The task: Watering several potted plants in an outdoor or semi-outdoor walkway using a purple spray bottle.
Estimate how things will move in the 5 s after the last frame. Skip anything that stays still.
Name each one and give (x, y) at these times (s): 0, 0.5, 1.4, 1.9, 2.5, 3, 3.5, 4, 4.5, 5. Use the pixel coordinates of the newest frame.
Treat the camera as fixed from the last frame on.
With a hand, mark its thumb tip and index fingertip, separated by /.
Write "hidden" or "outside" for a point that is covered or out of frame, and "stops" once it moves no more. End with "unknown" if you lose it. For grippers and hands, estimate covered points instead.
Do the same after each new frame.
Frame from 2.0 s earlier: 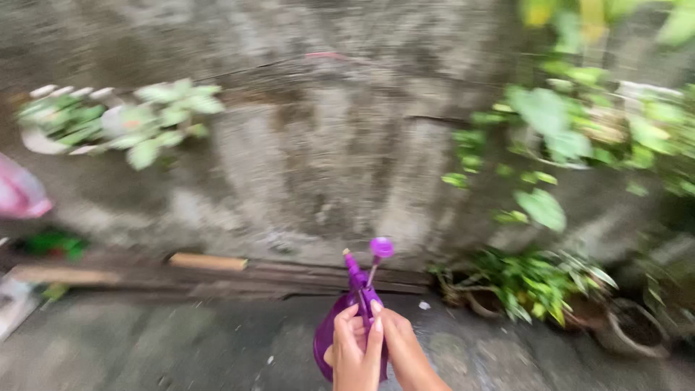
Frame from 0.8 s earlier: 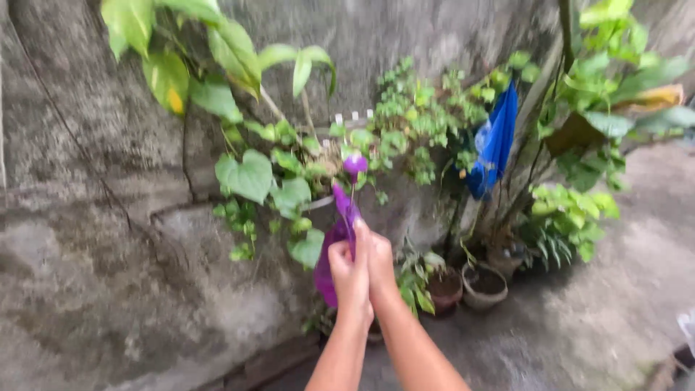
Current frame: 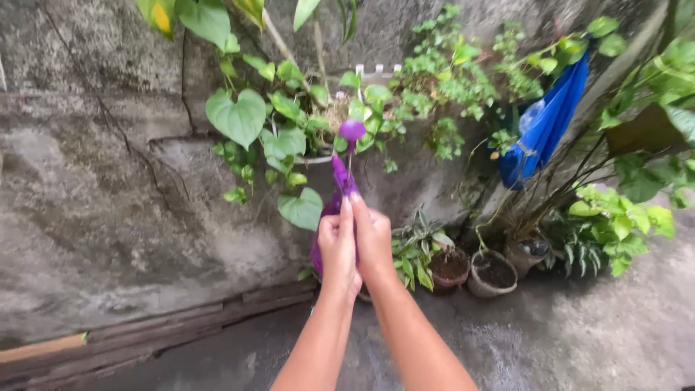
purple pump spray bottle: (340, 206) (340, 227) (339, 227) (349, 227) (321, 228) (333, 224) (338, 223) (331, 224) (325, 225) (332, 222)
left hand: (342, 206)/(350, 221) (347, 231)/(351, 241) (353, 241)/(353, 247) (364, 246)/(361, 249) (339, 249)/(335, 247) (349, 246)/(344, 243) (355, 244)/(350, 243) (348, 245)/(344, 244) (322, 241)/(333, 245) (330, 242)/(339, 242)
right hand: (356, 198)/(341, 220) (357, 226)/(344, 243) (359, 229)/(347, 246) (367, 231)/(356, 249) (339, 229)/(331, 247) (350, 225)/(339, 244) (356, 224)/(345, 242) (349, 225)/(338, 244) (339, 230)/(330, 241) (348, 228)/(337, 239)

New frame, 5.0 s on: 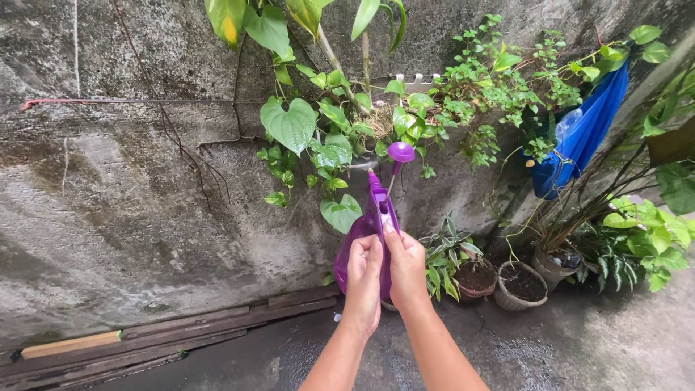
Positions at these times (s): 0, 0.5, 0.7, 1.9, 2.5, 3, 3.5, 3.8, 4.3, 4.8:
purple pump spray bottle: (374, 223) (359, 215) (355, 213) (384, 213) (384, 224) (402, 220) (389, 222) (371, 224) (355, 226) (364, 225)
left hand: (373, 242)/(381, 242) (367, 241)/(375, 231) (361, 242)/(369, 231) (391, 234)/(396, 228) (388, 242)/(393, 240) (405, 239)/(410, 235) (392, 241)/(398, 238) (373, 244)/(379, 240) (358, 245)/(365, 240) (367, 248)/(374, 243)
right hand: (390, 229)/(378, 239) (376, 221)/(363, 229) (372, 221)/(359, 229) (402, 217)/(392, 228) (401, 227)/(389, 238) (422, 220)/(409, 236) (405, 223)/(391, 236) (385, 226)/(375, 240) (372, 225)/(360, 240) (381, 227)/(371, 242)

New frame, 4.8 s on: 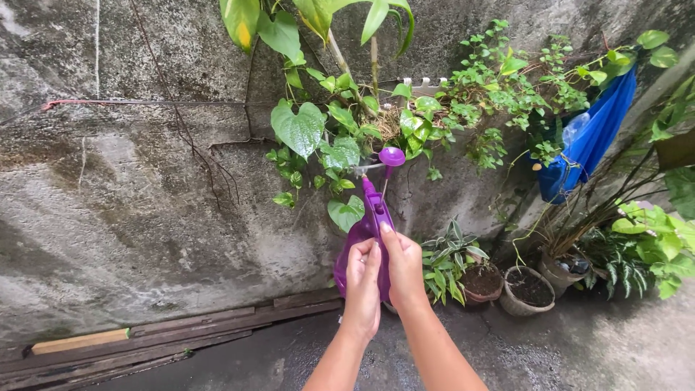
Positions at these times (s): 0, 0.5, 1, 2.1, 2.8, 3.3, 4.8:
purple pump spray bottle: (369, 226) (378, 220) (394, 217) (519, 187) (488, 174) (476, 167) (541, 165)
left hand: (373, 248)/(380, 244) (379, 245)/(386, 239) (396, 241)/(405, 235) (526, 204)/(526, 198) (494, 187)/(494, 187) (480, 179)/(482, 181) (556, 180)/(553, 178)
right hand: (386, 228)/(377, 243) (395, 226)/(382, 238) (414, 223)/(402, 234) (531, 191)/(517, 199) (502, 176)/(490, 185) (489, 168)/(478, 178) (563, 168)/(549, 179)

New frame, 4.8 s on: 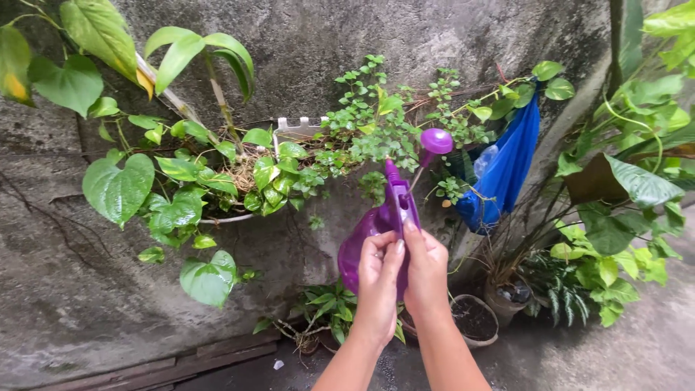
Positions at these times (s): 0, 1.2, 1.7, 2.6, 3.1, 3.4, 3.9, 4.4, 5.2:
purple pump spray bottle: (387, 223) (386, 259) (368, 249) (294, 266) (280, 265) (230, 219) (71, 158) (61, 136) (41, 151)
left hand: (397, 244)/(398, 238) (391, 274)/(394, 271) (378, 270)/(382, 263) (308, 287)/(312, 277) (297, 289)/(300, 278) (244, 237)/(253, 227) (88, 170)/(107, 164) (62, 160)/(99, 166) (63, 176)/(93, 169)
right hand: (411, 226)/(398, 239) (401, 259)/(392, 270) (386, 254)/(375, 261) (314, 266)/(305, 280) (304, 266)/(295, 280) (255, 209)/(248, 226) (100, 141)/(98, 173) (74, 135)/(68, 171) (81, 145)/(74, 173)

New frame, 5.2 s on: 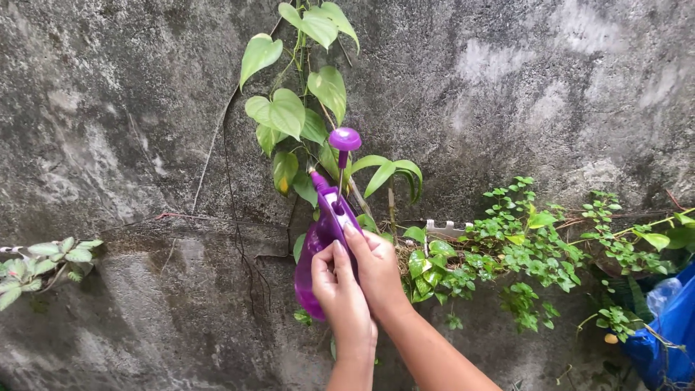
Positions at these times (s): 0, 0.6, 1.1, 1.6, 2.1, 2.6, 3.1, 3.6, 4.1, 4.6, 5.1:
purple pump spray bottle: (329, 230) (349, 266) (408, 345) (435, 368) (452, 372) outside (491, 374) (516, 385) (532, 370) (554, 364) (544, 354)
left hand: (336, 247)/(347, 245) (360, 279)/(369, 276) (442, 223)/(413, 203) (462, 264)/(450, 274) (482, 253)/(470, 265) (496, 310)/(487, 322) (529, 273)/(519, 287) (541, 305)/(533, 318) (569, 276)/(557, 295) (556, 306)/(534, 305) outside/(553, 373)
right hand: (350, 230)/(338, 246) (374, 258)/(363, 276) (435, 319)/(410, 345) (474, 344)/(436, 366) (493, 368)/(451, 385) (520, 372)/(471, 384) (540, 381)/(490, 389) (564, 379)/(509, 377) (579, 378)/(522, 375) (574, 366)/(549, 380) (581, 363)/(557, 375)

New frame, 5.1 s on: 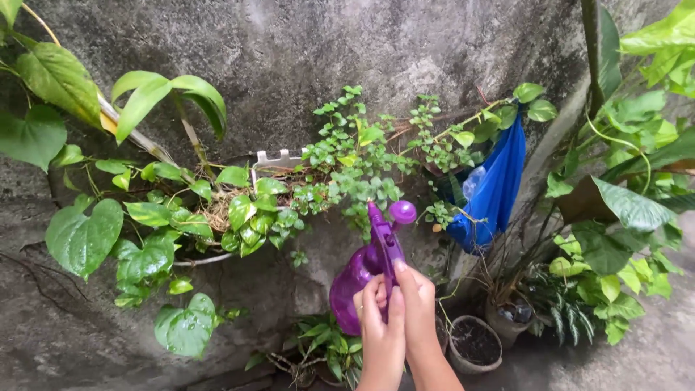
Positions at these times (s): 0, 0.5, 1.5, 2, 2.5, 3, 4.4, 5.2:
purple pump spray bottle: (372, 266) (446, 283) (474, 284) (442, 275) (441, 269) (443, 277) (683, 319) outside
left hand: (399, 295)/(383, 279) (463, 299)/(459, 302) (481, 307)/(482, 308) (448, 293)/(453, 293) (442, 294)/(449, 293) (444, 298)/(452, 301) outside outside
right hand: (400, 265)/(384, 282) (473, 289)/(453, 302) (500, 297)/(476, 311) (467, 283)/(448, 300) (459, 283)/(442, 295) (465, 289)/(444, 303) outside/(681, 346) outside

